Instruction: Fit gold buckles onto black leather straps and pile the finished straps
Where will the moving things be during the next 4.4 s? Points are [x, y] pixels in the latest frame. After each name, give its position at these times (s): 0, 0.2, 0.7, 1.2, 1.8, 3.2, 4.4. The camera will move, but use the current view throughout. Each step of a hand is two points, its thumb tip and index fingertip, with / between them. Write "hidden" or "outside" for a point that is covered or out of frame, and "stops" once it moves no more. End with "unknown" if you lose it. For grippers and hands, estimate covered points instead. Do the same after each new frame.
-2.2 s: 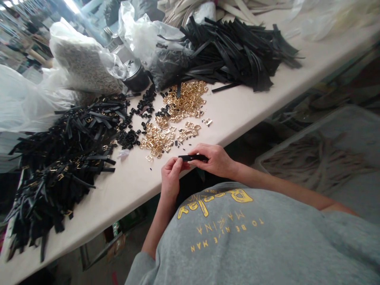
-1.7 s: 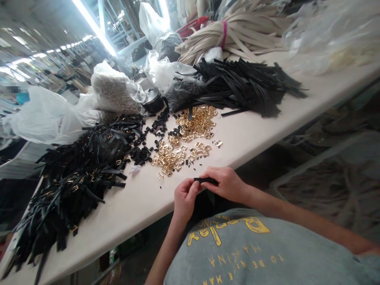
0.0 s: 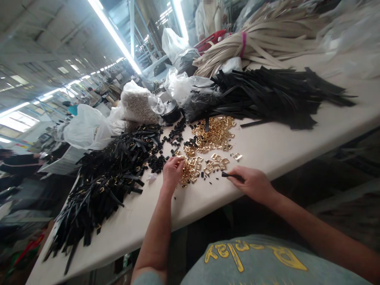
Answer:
black leather strap: [233, 176] [233, 177] [232, 177] [233, 177] [207, 181] [210, 188] [226, 174]
small black keeper loop: hidden hidden hidden [179, 148] [195, 181] [206, 189] hidden
left hand: [184, 162]/[185, 161] [181, 154]/[182, 153] [185, 144]/[186, 144] [179, 146]/[178, 146] [192, 181]/[191, 177] [217, 192]/[212, 190] [215, 183]/[213, 187]
right hand: [231, 176]/[229, 178] [231, 176]/[229, 178] [230, 177]/[228, 178] [230, 177]/[228, 178] [203, 181]/[203, 181] [212, 182]/[206, 175] [227, 176]/[233, 184]

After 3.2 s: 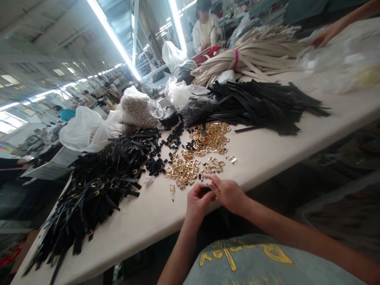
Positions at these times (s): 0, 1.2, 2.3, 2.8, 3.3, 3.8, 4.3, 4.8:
black leather strap: [208, 188] [223, 175] [239, 162] [217, 177] [214, 179] [212, 182] stops
gold buckle: hidden hidden [228, 159] [213, 175] [212, 178] [210, 182] [212, 184] [210, 181]
left hand: [214, 191]/[209, 190] [212, 184]/[211, 187] [231, 159]/[229, 159] [213, 170]/[214, 171] [211, 176]/[209, 172] [210, 179]/[209, 175] [215, 181]/[210, 182] [210, 180]/[207, 181]
right hand: [210, 182]/[204, 176] [224, 177]/[229, 184] [238, 164]/[237, 167] [219, 180]/[220, 185] [215, 183]/[216, 187] [212, 188]/[214, 191] [212, 188]/[219, 192] [213, 185]/[217, 190]

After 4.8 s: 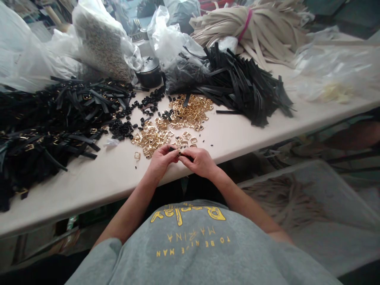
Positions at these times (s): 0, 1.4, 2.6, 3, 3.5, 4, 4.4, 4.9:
black leather strap: [180, 154] [174, 149] [174, 160] [174, 143] [173, 128] [175, 126] [172, 129] [170, 130]
gold buckle: [179, 154] [177, 153] [175, 157] [166, 159] [176, 150] [181, 149] [180, 150] [178, 150]
small black keeper loop: hidden hidden hidden [168, 154] [175, 143] [181, 141] [179, 144] [176, 144]
small black keeper loop: hidden hidden hidden hidden hidden hidden [142, 124] [169, 147]
left hand: [180, 152]/[177, 153] [176, 151]/[171, 152] [175, 162]/[174, 158] [169, 154]/[168, 155] [179, 153]/[178, 154] [140, 132]/[143, 131] [143, 129]/[144, 129] [168, 147]/[162, 148]
right hand: [181, 158]/[185, 162] [178, 154]/[182, 162] [178, 158]/[184, 161] [177, 150]/[180, 150] [174, 149]/[171, 149] [180, 146]/[180, 146] [177, 148]/[178, 150] [174, 149]/[176, 150]

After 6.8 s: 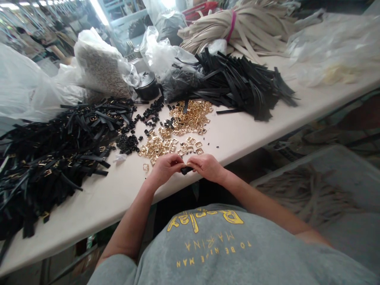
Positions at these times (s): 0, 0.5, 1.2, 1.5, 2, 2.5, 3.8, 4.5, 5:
black leather strap: [185, 169] [182, 156] [176, 151] [175, 150] [174, 146] [173, 145] [176, 150] [178, 151] [179, 153]
left hand: [184, 164]/[182, 166] [177, 147]/[176, 148] [185, 157]/[182, 153] [186, 158]/[184, 154] [181, 156]/[178, 155] stops
right hand: [186, 163]/[190, 168] [186, 152]/[188, 158] [188, 150]/[188, 156] [187, 151]/[188, 157] [186, 155]/[185, 155] [187, 155]/[186, 156] [187, 154]/[186, 153] [187, 158]/[186, 156] [187, 159]/[186, 156]

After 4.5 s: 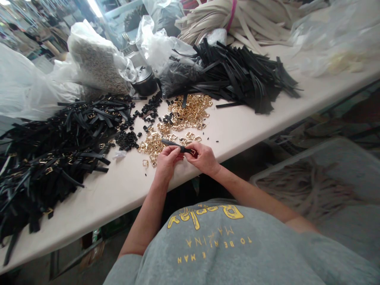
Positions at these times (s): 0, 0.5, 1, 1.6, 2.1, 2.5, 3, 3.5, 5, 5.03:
black leather strap: [178, 146] [179, 148] [175, 148] [173, 144] [176, 144] [177, 147] [176, 145] [169, 153] [165, 151] [166, 151]
gold buckle: [194, 153] [194, 154] hidden hidden hidden hidden [198, 151] [193, 156] [184, 153] [184, 153]
left hand: [181, 149]/[179, 149] [180, 150]/[179, 147] [183, 153]/[182, 149] [185, 154]/[182, 151] [181, 152]/[182, 150] [184, 153]/[184, 152] [183, 150]/[185, 156] [184, 152]/[183, 152] [176, 149]/[176, 151] [176, 149]/[176, 151]
right hand: [187, 153]/[185, 151] [187, 154]/[185, 152] [188, 152]/[184, 151] [187, 151]/[184, 148] [189, 151]/[183, 141] [185, 155]/[183, 141] [191, 151]/[189, 140] [185, 158]/[186, 153] stops

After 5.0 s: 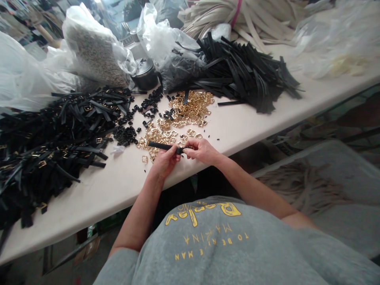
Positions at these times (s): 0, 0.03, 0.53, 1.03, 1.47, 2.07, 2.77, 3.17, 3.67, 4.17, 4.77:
black leather strap: [166, 147] [166, 147] [167, 149] [166, 144] [132, 148] hidden hidden hidden hidden hidden hidden
gold buckle: [185, 150] [185, 150] [187, 149] [186, 147] [152, 139] hidden hidden hidden hidden hidden hidden
black leather strap: [230, 103] [230, 103] [230, 103] [230, 103] [230, 103] [230, 103] [231, 104] [230, 101] [192, 149] [194, 156] [213, 146]
left hand: [178, 146]/[177, 148] [177, 146]/[177, 148] [181, 150]/[180, 147] [181, 147]/[181, 146] [141, 141]/[144, 142] outside [164, 140]/[163, 136] [162, 140]/[161, 138] [179, 145]/[176, 138] [180, 150]/[177, 142] [211, 175]/[210, 169]
right hand: [185, 152]/[185, 153] [185, 151]/[185, 153] [186, 151]/[188, 153] [182, 151]/[185, 151] [188, 148]/[188, 146] [188, 154]/[187, 152] [230, 107]/[228, 102] [232, 101]/[230, 102] [196, 149]/[193, 149] [192, 161]/[191, 158] [215, 132]/[219, 129]

